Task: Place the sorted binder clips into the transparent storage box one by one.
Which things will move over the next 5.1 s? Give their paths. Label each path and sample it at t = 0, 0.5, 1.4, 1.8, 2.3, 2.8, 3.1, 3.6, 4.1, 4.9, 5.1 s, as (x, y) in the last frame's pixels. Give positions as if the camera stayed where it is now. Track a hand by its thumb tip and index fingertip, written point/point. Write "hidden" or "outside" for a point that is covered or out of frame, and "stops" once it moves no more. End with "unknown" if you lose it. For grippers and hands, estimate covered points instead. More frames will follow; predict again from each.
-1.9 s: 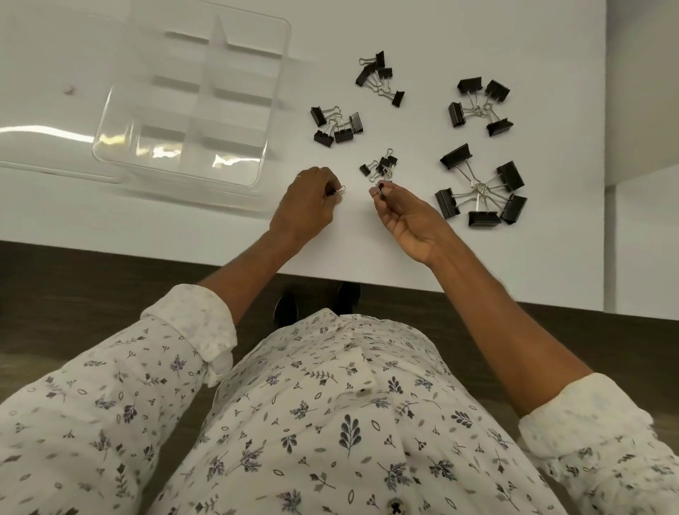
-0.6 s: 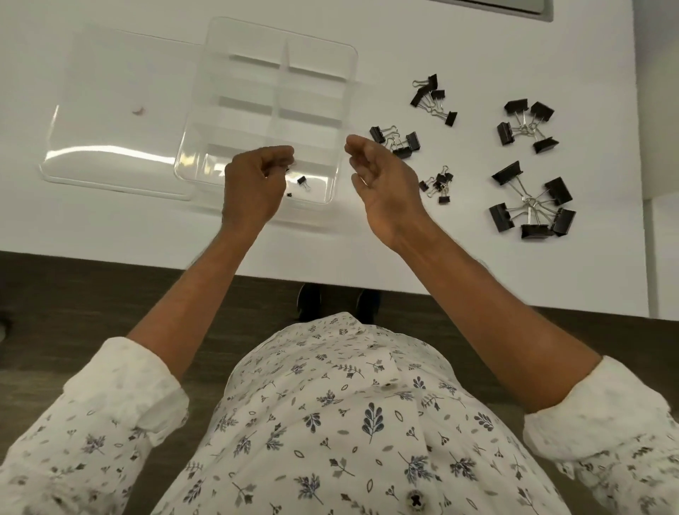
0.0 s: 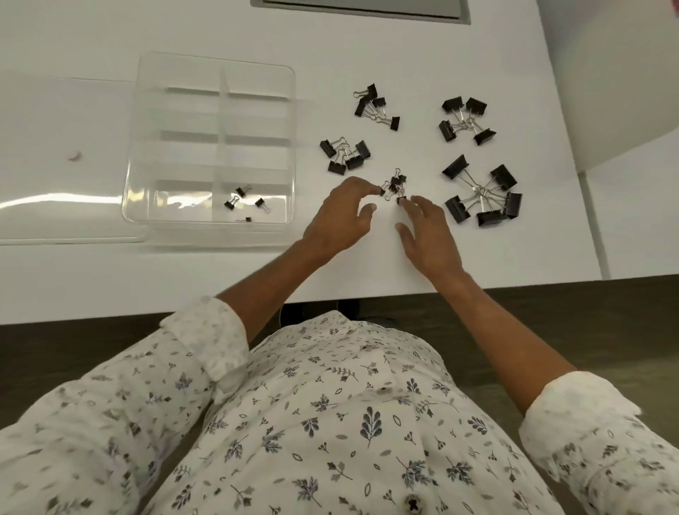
small black binder clip: (383, 192) (391, 191) (344, 215) (337, 222) (301, 187) (263, 150) (270, 144) (280, 134) stops
pair of small black binder clips: (401, 200) (408, 194) (383, 211) (380, 214) (388, 206) (301, 154) (272, 140) (285, 148) stops
small black binder clip: (396, 181) (396, 181) (396, 181) (396, 181) (396, 181) (396, 181) (396, 181) (396, 181) (397, 179) (375, 193) (358, 190)
small black binder clip: (402, 177) (402, 177) (402, 177) (402, 177) (402, 177) hidden hidden hidden (402, 180) (403, 198) (395, 187)
left hand: (370, 206)/(376, 192) (385, 205)/(384, 199) (363, 217)/(357, 207) (356, 222)/(350, 216) (351, 195)/(351, 188) (230, 113)/(266, 141) (216, 110)/(245, 138) (347, 147)/(355, 145) (392, 190)/(396, 172) (380, 198)/(381, 189) (371, 184)/(373, 177)
right hand: (402, 225)/(406, 204) (401, 203)/(410, 202) (387, 215)/(378, 197) (381, 220)/(378, 209) (390, 198)/(381, 196) (309, 120)/(290, 129) (297, 103)/(280, 113) (412, 153)/(403, 138) (408, 195)/(407, 173) (408, 197)/(408, 193) (400, 185)/(396, 180)

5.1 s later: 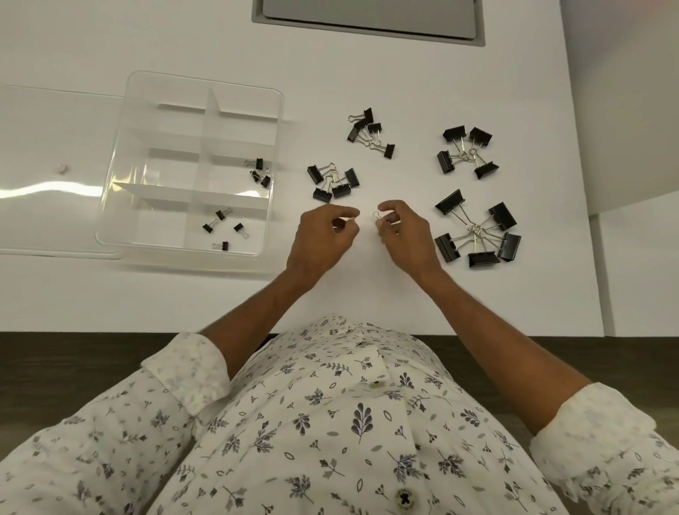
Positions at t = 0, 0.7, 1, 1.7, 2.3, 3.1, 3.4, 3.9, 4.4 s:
small black binder clip: (339, 222) hidden hidden (219, 175) stops
small black binder clip: (384, 218) (247, 152) (242, 161) (231, 177) stops
medium black binder clip: (323, 194) (323, 194) (323, 194) (323, 194) (327, 204) (334, 209) (341, 204) (249, 123) (250, 134)
medium black binder clip: (351, 178) hidden hidden hidden (376, 204) (391, 214) (371, 202) (280, 120) (255, 124)
left hand: (350, 220)/(354, 211) (229, 173)/(222, 161) (237, 183)/(227, 163) (341, 219)/(338, 192) (337, 227)/(335, 210) (331, 208)/(334, 194) (343, 197)/(341, 187) (236, 103)/(246, 102) (230, 141)/(225, 128)
right hand: (383, 221)/(381, 214) (288, 125)/(271, 148) (324, 145)/(314, 146) (365, 213)/(359, 191) (371, 215)/(377, 205) (400, 198)/(383, 207) (382, 196)/(370, 191) (283, 114)/(273, 119) (292, 160)/(284, 137)

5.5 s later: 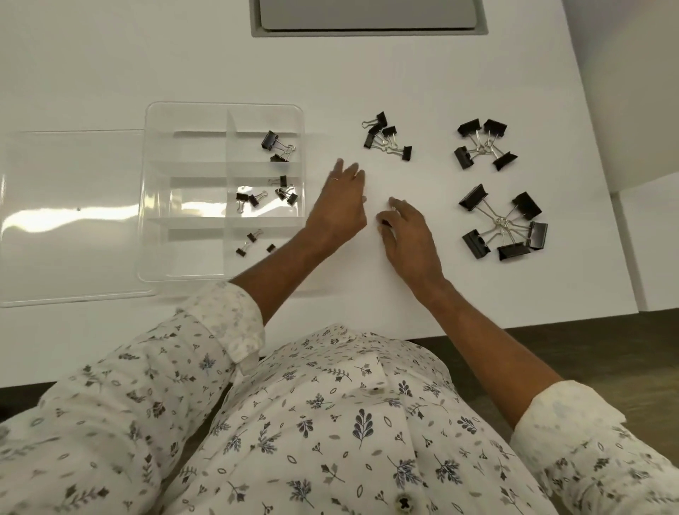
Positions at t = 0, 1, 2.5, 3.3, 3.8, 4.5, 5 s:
medium black binder clip: (385, 222) (304, 129) (286, 144) stops
black binder clip: (369, 140) hidden (359, 161) (354, 175) (349, 160) (273, 152) (196, 135)
black binder clip: (406, 153) (406, 153) (408, 156) (398, 164) (401, 169) (328, 150) (212, 120)
left hand: (354, 200)/(351, 175) (253, 130)/(261, 126) (356, 179)/(359, 174) (364, 178)/(365, 168) (360, 164)/(361, 154) (263, 145)/(270, 135) (170, 124)/(178, 118)
right hand: (387, 227)/(384, 220) (318, 120)/(298, 119) (410, 163)/(404, 141) (404, 172)/(401, 145) (402, 174)/(402, 168) (320, 139)/(314, 138) (203, 86)/(206, 98)

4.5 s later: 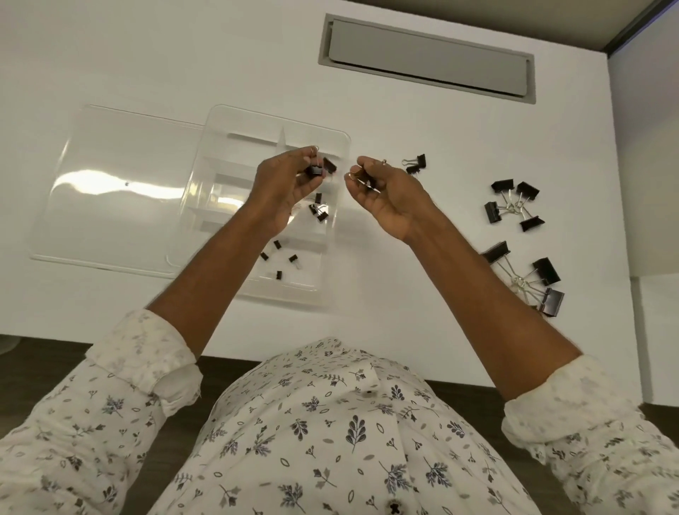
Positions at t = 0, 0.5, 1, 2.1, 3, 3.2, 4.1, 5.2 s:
black binder clip: (314, 170) (246, 140) hidden (259, 160) stops
black binder clip: (365, 178) (263, 129) (252, 144) stops
black binder clip: (421, 161) (421, 161) (421, 161) (412, 201) (279, 153) (254, 144) (228, 155) (228, 155)
black binder clip: (413, 170) (413, 170) hidden (436, 212) (338, 164) (299, 148) (238, 150) (238, 150)
large black binder clip: hidden hidden hidden hidden hidden hidden (501, 311) (529, 324)
left hand: (310, 164)/(318, 156) (231, 128)/(239, 124) (283, 131)/(293, 126) (414, 211)/(413, 202) (284, 146)/(287, 139) (248, 130)/(252, 138) (333, 161)/(341, 165) (489, 319)/(490, 305)
right hand: (363, 169)/(357, 167) (270, 102)/(268, 111) (349, 136)/(339, 132) (444, 217)/(442, 213) (342, 161)/(336, 164) (300, 146)/(292, 150) (364, 209)/(362, 200) (518, 329)/(526, 316)

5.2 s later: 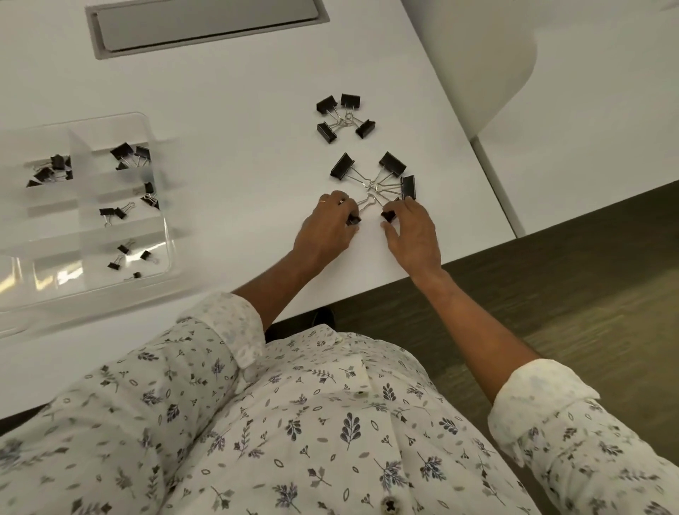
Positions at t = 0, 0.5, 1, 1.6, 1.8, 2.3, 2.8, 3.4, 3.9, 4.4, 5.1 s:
large black binder clip: (353, 218) (311, 205) (126, 197) (35, 230) stops
large black binder clip: (389, 214) (359, 206) (196, 202) (70, 225) stops
large black binder clip: (342, 167) (342, 167) (342, 167) (342, 167) (342, 167) (342, 167) (342, 167) (347, 163) (319, 196) (309, 208) (289, 187)
large black binder clip: (408, 188) (408, 188) (408, 188) (408, 188) (408, 188) (408, 188) (403, 190) (409, 198) (399, 203) (389, 172) (345, 177)
large black binder clip: (393, 165) (393, 165) (393, 165) (393, 165) (393, 165) (393, 165) (393, 165) (393, 165) (393, 165) (387, 166) (358, 178)
left hand: (356, 226)/(354, 214) (309, 209)/(313, 200) (107, 196)/(123, 193) outside outside/(1, 200) (142, 206)/(147, 186) (311, 201)/(316, 177) (334, 194)/(353, 169) (326, 210)/(325, 189) (318, 219)/(316, 198) (278, 176)/(290, 190)
right hand: (386, 224)/(388, 209) (362, 205)/(359, 199) (198, 198)/(189, 198) (35, 202)/(29, 193) (73, 214)/(42, 197) (200, 207)/(195, 190) (393, 199)/(392, 175) (414, 218)/(413, 205) (402, 213)/(401, 182) (395, 184)/(381, 158) (351, 166)/(337, 175)

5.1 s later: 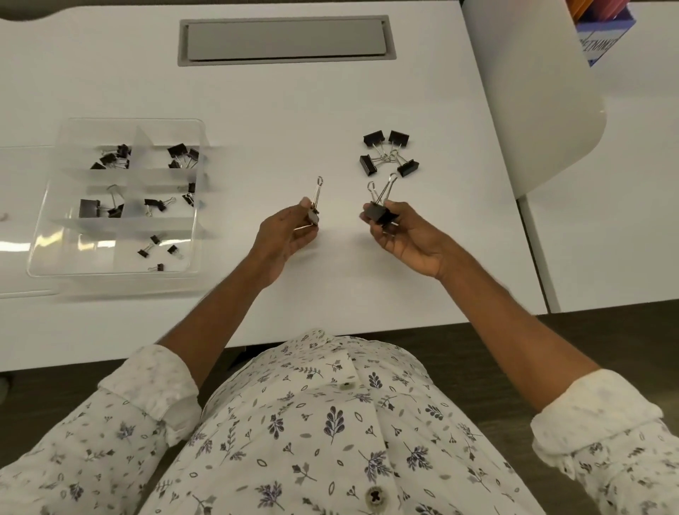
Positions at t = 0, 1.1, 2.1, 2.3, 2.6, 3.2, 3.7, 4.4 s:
large black binder clip: (314, 214) (66, 194) hidden hidden hidden hidden hidden hidden
large black binder clip: (375, 212) (117, 187) (104, 203) stops
large black binder clip: (386, 218) (125, 178) (121, 194) (121, 194) (121, 194) hidden hidden hidden
medium-large black binder clip: (407, 168) (407, 168) (407, 168) (407, 168) (409, 164) (403, 215) (400, 216) (182, 238)
medium-large black binder clip: (368, 165) (368, 165) (368, 165) (368, 165) (368, 165) (366, 165) (343, 193) (130, 240)
left hand: (306, 203)/(315, 217) (31, 185)/(44, 171) (197, 199)/(203, 180) (252, 203)/(256, 181) (315, 214)/(316, 192) (365, 190)/(363, 167) (346, 198)/(345, 191) (112, 246)/(104, 237)
right hand: (381, 206)/(365, 211) (80, 185)/(103, 177) (237, 196)/(230, 185) (308, 201)/(305, 186) (390, 197)/(399, 171) (402, 225)/(405, 218) (411, 211)/(398, 209) (181, 226)/(168, 233)

